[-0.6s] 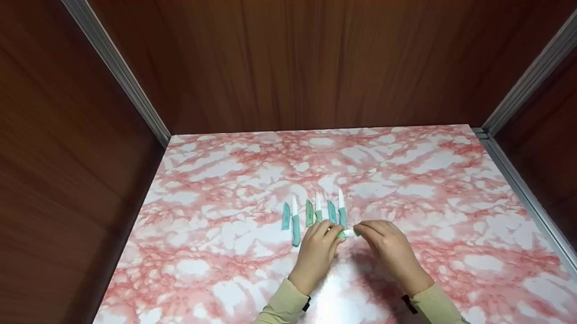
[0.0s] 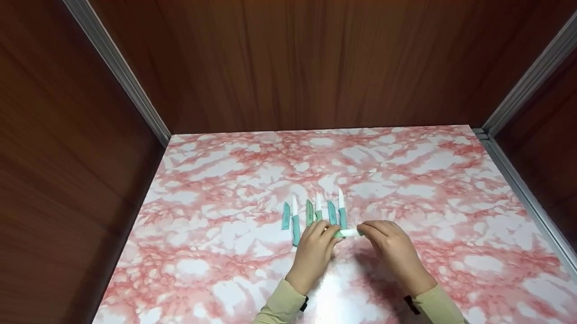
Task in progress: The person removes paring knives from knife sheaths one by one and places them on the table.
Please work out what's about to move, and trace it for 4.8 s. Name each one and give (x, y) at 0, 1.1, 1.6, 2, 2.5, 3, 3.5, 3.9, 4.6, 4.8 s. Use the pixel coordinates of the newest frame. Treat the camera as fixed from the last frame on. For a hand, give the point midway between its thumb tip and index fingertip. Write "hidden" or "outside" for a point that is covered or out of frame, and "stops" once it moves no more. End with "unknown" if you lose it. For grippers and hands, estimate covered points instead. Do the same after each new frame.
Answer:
green-handled paring knife: (359, 231) (363, 230) (365, 230) (367, 229) (366, 229) (362, 232) (354, 234) (351, 234) (348, 238) (347, 238)
green knife sheath: (336, 235) (330, 233) (328, 232) (326, 233) (321, 235) (311, 233) (304, 236) (305, 238) (307, 241) (308, 244)
left hand: (346, 231) (339, 229) (336, 227) (334, 229) (330, 229) (319, 225) (314, 232) (317, 234) stops
right hand: (366, 228) (370, 227) (373, 226) (374, 226) (373, 227) (367, 231) (358, 235) (353, 232) (349, 233) (348, 232)

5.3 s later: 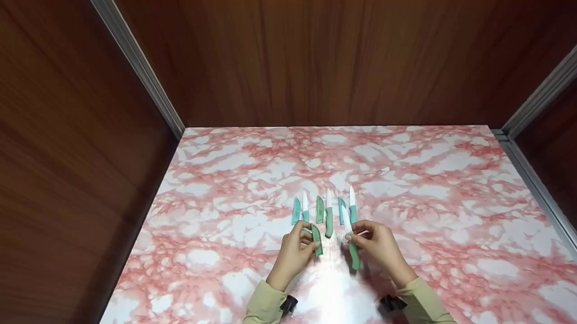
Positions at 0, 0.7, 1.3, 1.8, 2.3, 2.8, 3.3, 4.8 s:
green-handled paring knife: (351, 238) (340, 239) (328, 235) (310, 230) (296, 224) (286, 222) (279, 218) (279, 218)
green knife sheath: (316, 239) (309, 237) (295, 232) (282, 229) (275, 225) (272, 223) (269, 220) (269, 218)
left hand: (322, 232) (314, 227) (299, 222) (286, 219) (278, 216) (276, 215) (272, 213) (272, 210)
right hand: (352, 231) (343, 232) (331, 229) (314, 221) (301, 212) (291, 209) (284, 207) (284, 209)

